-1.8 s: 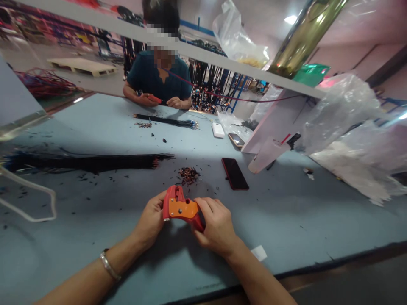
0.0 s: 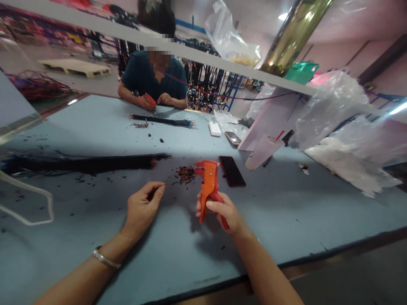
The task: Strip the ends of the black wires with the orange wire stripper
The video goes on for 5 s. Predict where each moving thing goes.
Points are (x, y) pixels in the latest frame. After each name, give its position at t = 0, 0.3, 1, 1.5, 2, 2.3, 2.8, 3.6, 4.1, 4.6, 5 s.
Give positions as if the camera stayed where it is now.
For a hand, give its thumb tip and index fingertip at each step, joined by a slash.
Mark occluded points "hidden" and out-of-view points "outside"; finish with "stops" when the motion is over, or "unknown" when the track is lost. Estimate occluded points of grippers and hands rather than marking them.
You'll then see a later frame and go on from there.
orange and red wire stripper: (209, 186) (205, 195) (196, 209) (196, 211) (197, 207) (206, 189) (196, 204) (193, 208) stops
short black wire: (165, 186) (159, 182) (158, 181) (160, 181) (162, 181) (165, 180) (171, 186) (170, 191) stops
left hand: (173, 186)/(174, 186) (167, 180)/(168, 180) (167, 180)/(168, 180) (168, 181)/(169, 181) (169, 181)/(171, 181) (170, 182)/(174, 182) (174, 186)/(179, 186) (175, 190)/(178, 192) (177, 192)/(179, 195) stops
right hand: (214, 201)/(207, 196) (213, 213)/(208, 201) (213, 216)/(210, 203) (213, 215)/(209, 202) (215, 210)/(213, 200) (215, 206)/(210, 191) (209, 219)/(193, 209) (206, 230)/(192, 217) (206, 231)/(192, 218) (203, 229)/(196, 222) (201, 229)/(199, 226)

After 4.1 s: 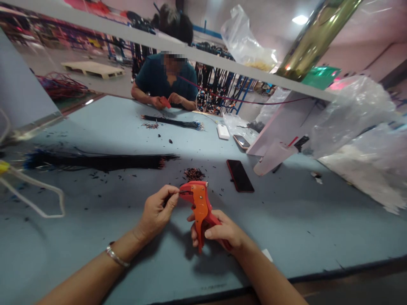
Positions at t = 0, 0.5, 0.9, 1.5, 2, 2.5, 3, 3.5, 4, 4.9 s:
orange and red wire stripper: (201, 211) (202, 210) (202, 210) (201, 210) (199, 211) (198, 211) (202, 206) (209, 197) (210, 198) (194, 208)
left hand: (185, 192)/(187, 196) (186, 193)/(188, 196) (187, 191)/(189, 195) (188, 190)/(189, 193) (187, 189)/(187, 193) (187, 189)/(188, 193) (188, 188)/(188, 192) (183, 187)/(185, 189) (187, 188)/(187, 190) (198, 203)/(195, 207)
right hand: (213, 235)/(200, 220) (211, 233)/(203, 224) (209, 232)/(206, 229) (206, 231)/(204, 229) (200, 229)/(203, 233) (198, 229)/(204, 236) (205, 221)/(206, 225) (218, 213)/(206, 208) (213, 219)/(207, 206) (207, 216)/(205, 197)

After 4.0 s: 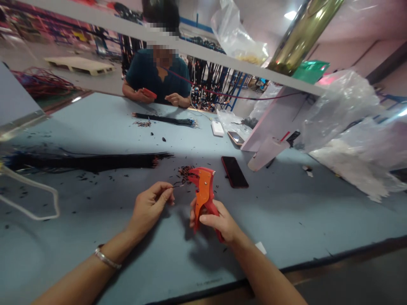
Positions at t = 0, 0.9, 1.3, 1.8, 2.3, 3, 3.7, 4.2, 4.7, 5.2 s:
orange and red wire stripper: (204, 196) (189, 206) (189, 206) (187, 204) (186, 201) (199, 192) (225, 183) (219, 188) (219, 189) (213, 192)
short black wire: (174, 186) hidden hidden hidden hidden (168, 182) (152, 191) (149, 198) (146, 207) (148, 200)
left hand: (181, 187)/(181, 189) (192, 202)/(189, 205) (192, 201)/(191, 201) (192, 200)/(190, 204) (190, 199)/(187, 204) (176, 181)/(179, 181) (161, 172)/(159, 173) unknown
right hand: (207, 216)/(202, 204) (202, 214)/(200, 195) (202, 213)/(199, 196) (202, 213)/(201, 203) (203, 211)/(202, 206) (209, 205)/(208, 188) (232, 194)/(218, 188) (228, 194)/(218, 191) (228, 194)/(218, 191) (222, 197)/(214, 197)

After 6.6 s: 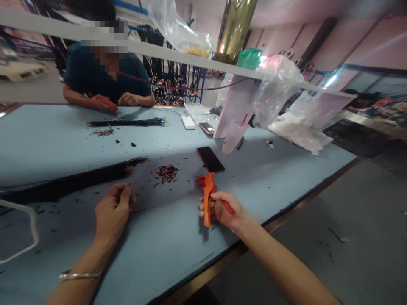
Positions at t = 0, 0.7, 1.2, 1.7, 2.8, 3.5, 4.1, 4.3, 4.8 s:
orange and red wire stripper: (209, 191) (220, 183) (192, 175) (217, 181) (169, 203) (171, 174) (237, 236) (215, 187) (257, 219)
short black wire: (134, 211) (135, 210) (135, 211) (138, 210) (127, 215) (120, 215) (121, 208) stops
left hand: (139, 186)/(140, 189) (138, 186)/(139, 189) (138, 187)/(139, 191) (140, 186)/(141, 188) (134, 186)/(135, 188) (123, 185)/(119, 187) stops
right hand: (218, 194)/(210, 198) (237, 192)/(236, 184) (211, 182)/(210, 172) (236, 186)/(232, 178) (196, 199)/(189, 190) (191, 174)/(185, 167) (256, 226)/(244, 219) (236, 187)/(226, 176) (279, 216)/(264, 203)

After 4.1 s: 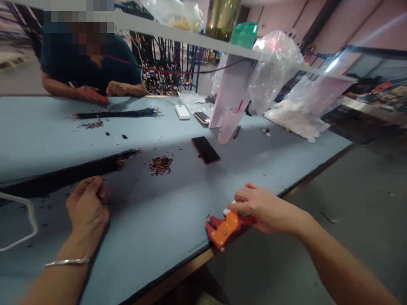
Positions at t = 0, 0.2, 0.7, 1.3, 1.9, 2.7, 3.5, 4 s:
orange and red wire stripper: (231, 224) (210, 178) (251, 206) (183, 170) (171, 191) (188, 199) (189, 154) (168, 168)
short black wire: (113, 202) (114, 202) (117, 203) (117, 204) (116, 206) (118, 206) stops
left hand: (115, 178)/(108, 179) (115, 179)/(109, 179) (115, 179)/(110, 178) (116, 179)/(112, 179) (117, 178)/(114, 179) (120, 178)/(119, 179) (120, 178)/(120, 180) (122, 178)/(124, 181)
right hand: (249, 214)/(238, 207) (230, 177)/(220, 166) (272, 203)/(258, 191) (201, 178)/(197, 163) (191, 194)/(182, 180) (205, 208)/(199, 185) (200, 159)/(201, 153) (184, 177)/(179, 175)

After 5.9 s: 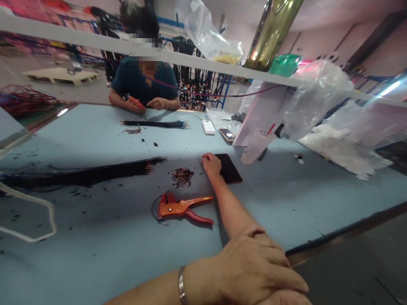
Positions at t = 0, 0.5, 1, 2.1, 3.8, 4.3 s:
left hand: outside/(310, 290) (303, 268)/(275, 255) (280, 268)/(287, 247) (124, 178)/(129, 174) unknown
right hand: (214, 156)/(210, 155) (214, 157)/(210, 156) (214, 158)/(210, 157) (213, 159)/(209, 159) (210, 183)/(208, 183) (211, 203)/(206, 200)

